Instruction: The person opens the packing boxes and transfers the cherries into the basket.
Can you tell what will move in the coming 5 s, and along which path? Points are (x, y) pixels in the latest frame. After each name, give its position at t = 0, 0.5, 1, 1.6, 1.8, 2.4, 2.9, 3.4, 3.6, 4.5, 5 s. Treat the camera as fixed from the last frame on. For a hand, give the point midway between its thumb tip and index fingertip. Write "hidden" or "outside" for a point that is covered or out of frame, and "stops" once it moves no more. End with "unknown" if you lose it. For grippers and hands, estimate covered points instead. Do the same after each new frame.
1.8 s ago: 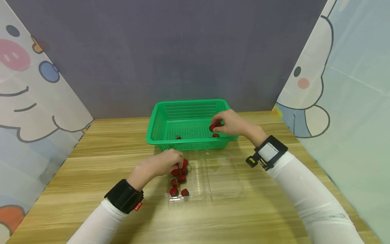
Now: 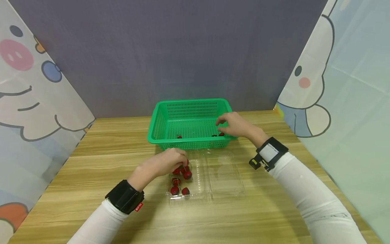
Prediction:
pair of red cherries: (186, 173) (187, 169) (185, 167) (185, 164) (185, 163) (184, 158) (183, 151) (183, 146) (183, 143) (176, 134) (176, 132)
left hand: (182, 169) (182, 164) (182, 162) (181, 159) (181, 158) (180, 154) (178, 147) (178, 142) (178, 139) (169, 128) (169, 126)
right hand: (217, 129) (217, 129) (214, 132) (204, 148) (201, 153) (189, 175) (179, 186) (177, 190) (176, 191) (175, 191) (172, 190)

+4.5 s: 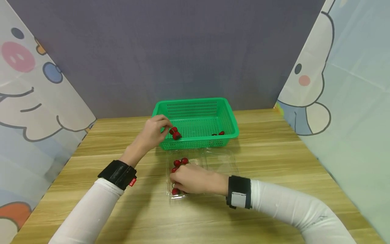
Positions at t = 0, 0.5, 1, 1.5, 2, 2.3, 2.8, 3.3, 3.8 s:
pair of red cherries: (175, 134) (175, 131) (173, 131) (166, 138) (166, 138) (166, 138) (166, 138) hidden hidden
pair of red cherries: (179, 191) (178, 191) (179, 186) (180, 184) (181, 181) (181, 180) (184, 173) (189, 163) (192, 152)
right hand: (174, 190) (172, 189) (172, 184) (175, 181) (176, 178) (177, 176) (178, 170) (183, 158) (188, 147)

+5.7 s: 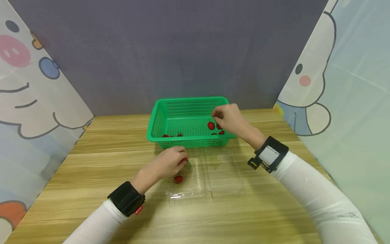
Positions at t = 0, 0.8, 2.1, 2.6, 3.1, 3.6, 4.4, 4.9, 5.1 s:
pair of red cherries: (215, 126) (218, 125) (214, 134) stops
pair of red cherries: (183, 161) (184, 161) (185, 163) (186, 163) (186, 161) (184, 158) (180, 149) (177, 144) (176, 140)
left hand: (185, 164) (185, 165) (184, 168) (186, 168) (188, 164) (186, 160) (182, 153) (180, 146) (177, 143)
right hand: (213, 118) (216, 117) (218, 120) (217, 121) (216, 123) (214, 125) (205, 137) (197, 155) (193, 162)

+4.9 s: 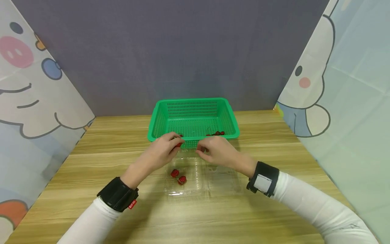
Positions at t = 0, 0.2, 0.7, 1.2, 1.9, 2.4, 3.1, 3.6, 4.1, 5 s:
pair of red cherries: (178, 144) (176, 140) (174, 134) (176, 130) (174, 131) (172, 137) stops
pair of red cherries: (179, 177) (179, 177) (179, 177) (177, 178) (178, 182) (177, 183) (177, 183) (178, 182) (182, 176) (197, 139)
left hand: (180, 147) (178, 143) (176, 135) (179, 131) (174, 129) (174, 130) (172, 132) (172, 134) (172, 137) (166, 141)
right hand: (197, 156) (193, 163) (183, 176) (176, 188) (174, 192) (174, 190) (174, 189) (175, 188) (177, 183) (193, 144)

